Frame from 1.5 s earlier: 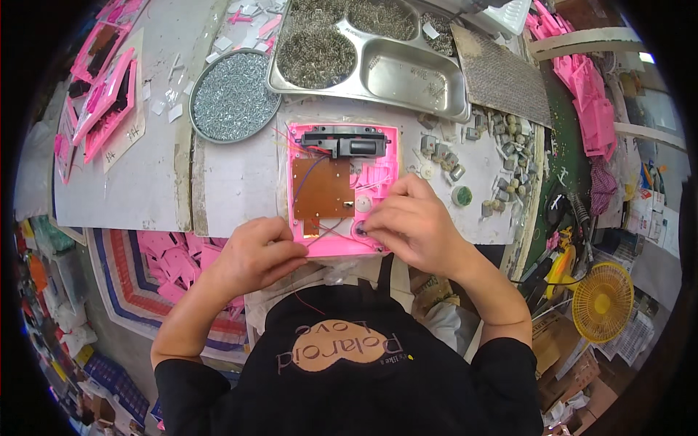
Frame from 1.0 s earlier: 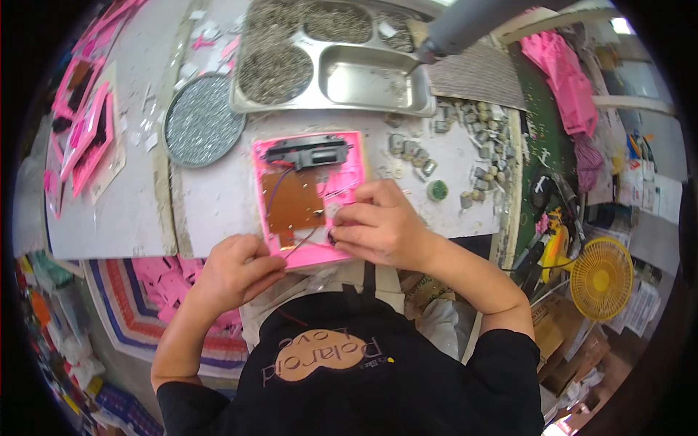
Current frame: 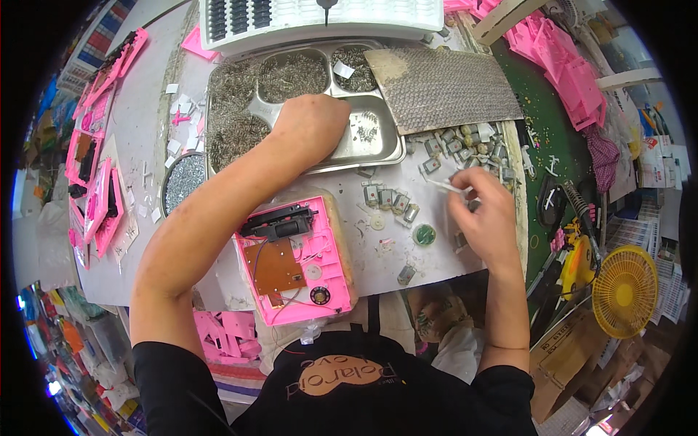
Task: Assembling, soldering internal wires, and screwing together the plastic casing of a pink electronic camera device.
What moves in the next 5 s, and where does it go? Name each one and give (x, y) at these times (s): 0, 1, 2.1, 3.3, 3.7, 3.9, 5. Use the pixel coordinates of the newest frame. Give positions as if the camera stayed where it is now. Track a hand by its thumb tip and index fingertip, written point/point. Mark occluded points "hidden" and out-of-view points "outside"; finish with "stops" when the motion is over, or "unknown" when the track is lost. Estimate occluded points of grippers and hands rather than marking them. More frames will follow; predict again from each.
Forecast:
small white plastic piece: (447, 186) hidden (344, 321) (319, 273) (316, 273) (314, 269) hidden
left hand: (341, 122)/(333, 117) (281, 140)/(288, 121) (326, 326)/(320, 313) (292, 265)/(290, 259) (300, 269)/(297, 262) (306, 280)/(304, 270) (410, 289)/(402, 288)
right hand: (456, 193)/(456, 182) (350, 140)/(352, 118) (346, 330)/(334, 300) (353, 274)/(339, 262) (339, 278)/(324, 264) (332, 280)/(320, 267) (421, 288)/(431, 276)

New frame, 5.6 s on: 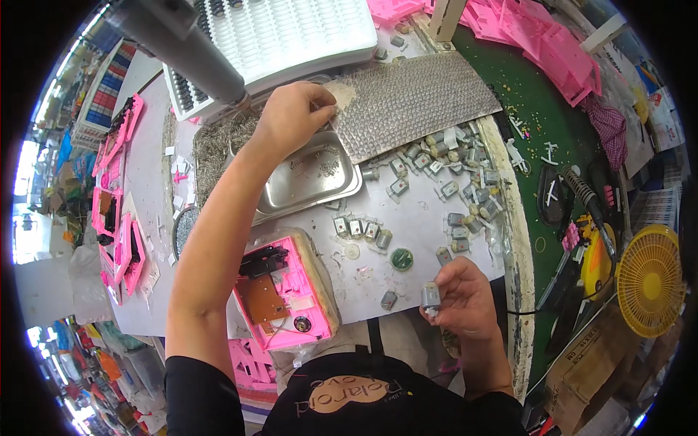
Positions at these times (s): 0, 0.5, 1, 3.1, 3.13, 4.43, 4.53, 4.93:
small silver motor: (431, 296) (431, 299) (421, 252) (311, 333) (312, 333) (308, 272) (306, 271) hidden
left hand: (327, 109)/(326, 103) (334, 110)/(332, 104) (325, 94)/(325, 86) (306, 335)/(295, 331) (307, 335)/(294, 331) (266, 304)/(256, 298) (268, 308)/(260, 303) (272, 310)/(261, 305)
right hand: (435, 320)/(439, 274) (435, 327)/(443, 278) (428, 267)/(423, 243) (330, 341)/(310, 333) (331, 341)/(311, 333) (315, 279)/(309, 264) (315, 277)/(308, 263) (246, 269)/(239, 259)

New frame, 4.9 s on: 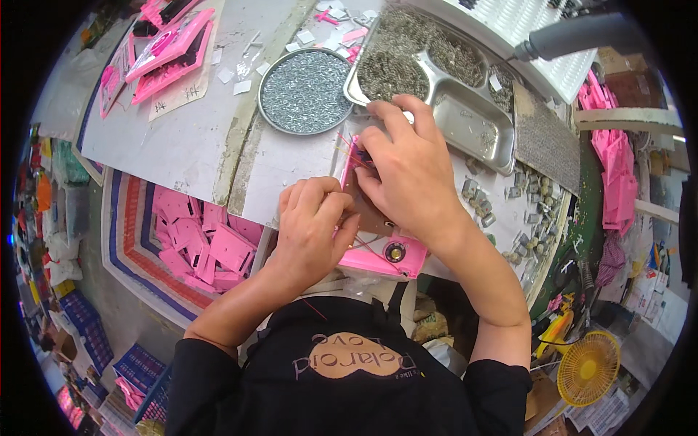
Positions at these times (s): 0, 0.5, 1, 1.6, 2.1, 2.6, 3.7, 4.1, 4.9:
black soldering iron: (588, 276) (588, 276) (588, 276) (588, 276) (588, 276) (588, 276) (588, 276) (586, 291) (581, 327)
thin yellow wire: hidden hidden (369, 204) (395, 195) (370, 171) hidden (407, 200) hidden hidden
left hand: (350, 220)/(347, 208) (353, 219)/(346, 196) (348, 216)/(339, 185) (382, 194)/(385, 185) (368, 196)/(371, 186) (357, 211)/(368, 201) (403, 200)/(402, 198) (397, 192)/(401, 186) (383, 186)/(387, 183)
right hand: (371, 162)/(374, 147) (367, 195)/(369, 179) (394, 198)/(392, 187) (401, 208)/(407, 197) (409, 209)/(416, 200) (379, 189)/(377, 180) (429, 226)/(434, 214) (463, 238)/(477, 235) (564, 349)/(573, 335)

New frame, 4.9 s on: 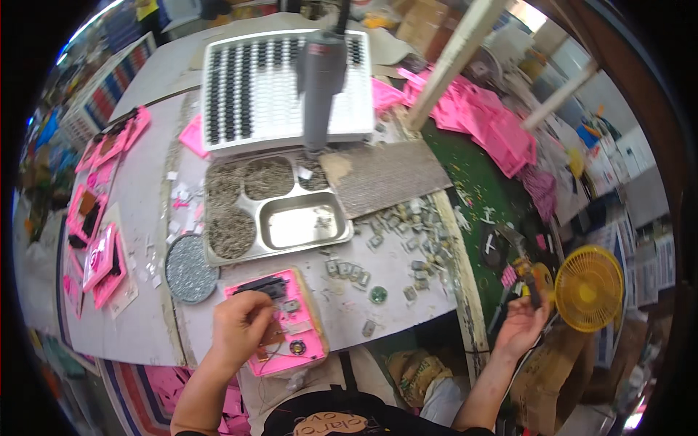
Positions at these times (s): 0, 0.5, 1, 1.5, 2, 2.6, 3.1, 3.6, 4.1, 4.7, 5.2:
black soldering iron: (530, 283) (280, 294) (279, 293) (286, 288) (290, 282) (280, 286) (361, 280) (362, 324) (356, 322) (365, 321) (362, 320)
thin yellow wire: hidden hidden (282, 305) (285, 299) (286, 299) (281, 300) (287, 307) (292, 309) (296, 311) hidden hidden
left hand: (267, 308)/(268, 304) (280, 311)/(277, 309) (283, 309)/(282, 309) (285, 305)/(284, 303) (283, 305)/(281, 305) (278, 304)/(279, 303) (285, 314)/(283, 308) (288, 320)/(287, 314) stops
right hand: (537, 308)/(538, 289) (285, 311)/(276, 277) (289, 306)/(282, 276) (293, 299)/(289, 269) (295, 293)/(295, 264) (288, 303)/(288, 266) (353, 296)/(369, 274) (363, 334)/(367, 320) (358, 332)/(361, 319) (365, 331)/(370, 317) (364, 330)/(370, 317)

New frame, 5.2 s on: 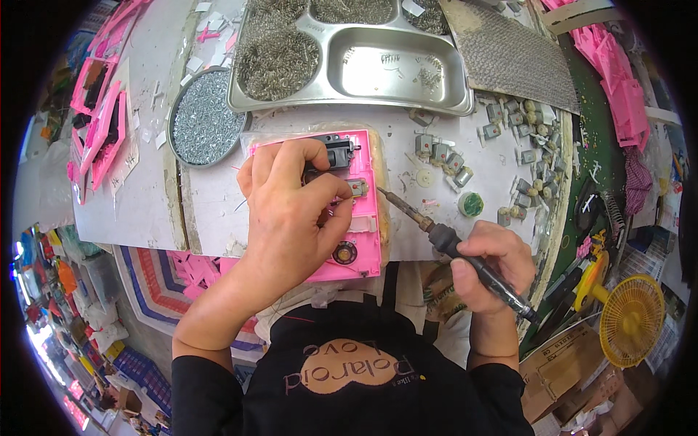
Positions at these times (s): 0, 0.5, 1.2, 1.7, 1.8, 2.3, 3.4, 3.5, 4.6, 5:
black soldering iron: (462, 255) (461, 254) (451, 251) (450, 254) (458, 253) (464, 255) (346, 153) (346, 155) (417, 242) (404, 241)
left hand: (337, 206)/(337, 198) (344, 198)/(343, 191) (346, 192)/(342, 188) (347, 192)/(343, 189) (348, 192)/(343, 189) (348, 196)/(345, 180) (308, 181)/(304, 174) (306, 180)/(303, 173) (306, 189)/(296, 188) (303, 190)/(294, 190)
right hand: (447, 259)/(464, 245) (445, 257)/(461, 244) (434, 252)/(448, 237) (435, 254)/(450, 240) (441, 254)/(457, 241) (448, 255)/(464, 244) (318, 174)/(302, 117) (319, 179)/(299, 125) (404, 249)/(415, 230) (392, 246)/(395, 230)

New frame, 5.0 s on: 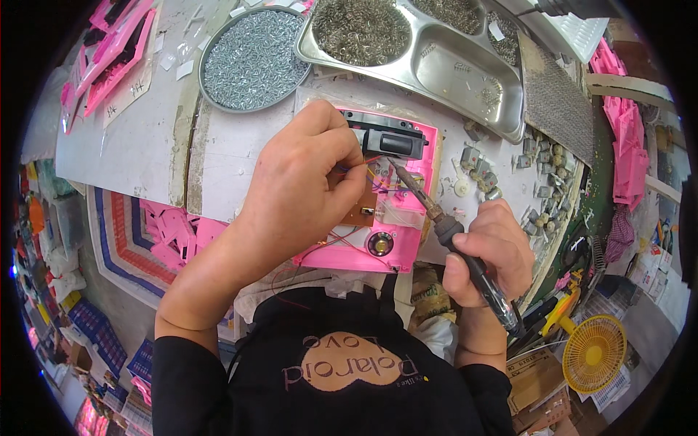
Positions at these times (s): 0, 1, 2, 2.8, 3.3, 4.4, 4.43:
black soldering iron: (460, 246) (448, 247) (456, 238) (475, 254) (497, 259) (463, 235) (480, 241)
thin red wire: (370, 160) (371, 156) (367, 159) (365, 160) (365, 157) (357, 154) (357, 154)
left hand: (353, 169)/(345, 165) (356, 167)/(347, 166) (357, 165)/(350, 160) (363, 162)/(351, 163) (362, 166)/(352, 154) (383, 216)/(385, 204) (381, 220)/(384, 208)
right hand: (443, 248)/(459, 234) (430, 248)/(437, 244) (435, 230)/(445, 223) (455, 260)/(477, 243) (481, 271)/(506, 252) (420, 236)/(449, 206) (439, 247)/(472, 218)

